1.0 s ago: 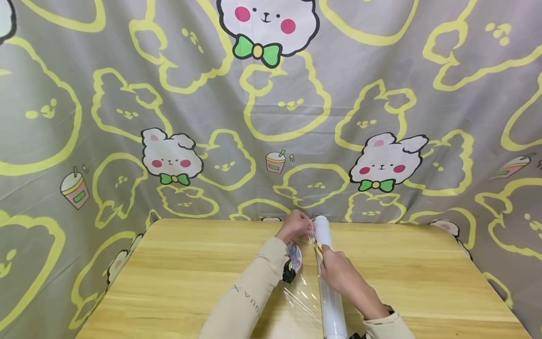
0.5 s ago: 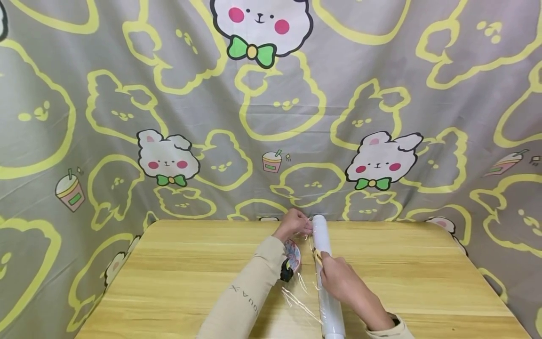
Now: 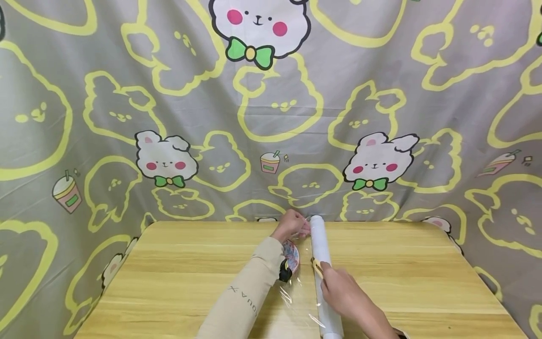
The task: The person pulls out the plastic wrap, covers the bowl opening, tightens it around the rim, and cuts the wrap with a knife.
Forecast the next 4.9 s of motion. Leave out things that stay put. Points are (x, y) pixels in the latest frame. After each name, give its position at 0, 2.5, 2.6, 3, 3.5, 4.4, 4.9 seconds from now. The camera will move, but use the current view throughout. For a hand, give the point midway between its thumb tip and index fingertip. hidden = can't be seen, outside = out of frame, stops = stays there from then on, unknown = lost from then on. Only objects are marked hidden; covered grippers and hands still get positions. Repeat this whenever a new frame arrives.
yellow utility knife: (318, 268) hidden (355, 336) (358, 268) (350, 268) (372, 275) (398, 269)
blue and pink patterned bowl: (290, 257) (290, 257) (290, 257) (279, 266) stops
left hand: (307, 226) (287, 231) (279, 237) (262, 265) (267, 267) stops

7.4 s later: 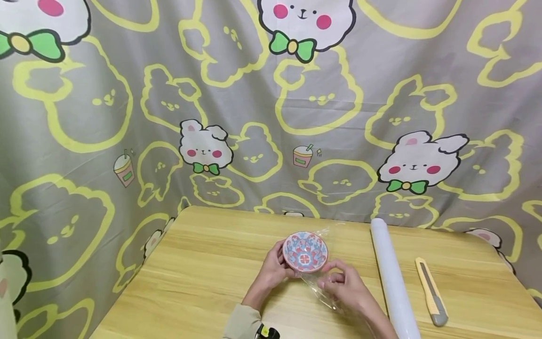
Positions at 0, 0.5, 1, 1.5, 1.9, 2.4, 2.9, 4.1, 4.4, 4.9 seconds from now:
clear plastic wrap sheet: (317, 268) (313, 264) (314, 263) (312, 262) (313, 260) (314, 258) stops
right hand: (320, 280) (315, 287) (317, 287) (313, 291) (316, 282) (330, 266) (337, 266) (328, 268) (350, 255) (340, 258)

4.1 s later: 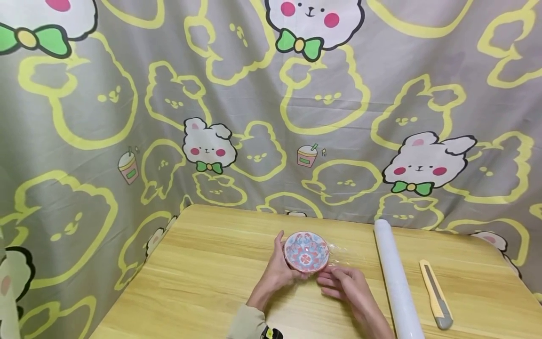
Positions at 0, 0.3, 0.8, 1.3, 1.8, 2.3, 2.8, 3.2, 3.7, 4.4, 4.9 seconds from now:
left hand: (296, 256) (297, 258) (303, 259) (304, 259) (304, 260) (303, 259) (303, 260) (302, 260) (299, 263) (304, 262) (307, 265)
right hand: (332, 269) (354, 256) (344, 259) (347, 258) (348, 259) (347, 253) (332, 262) (332, 264) (321, 278) (326, 276) (328, 267)

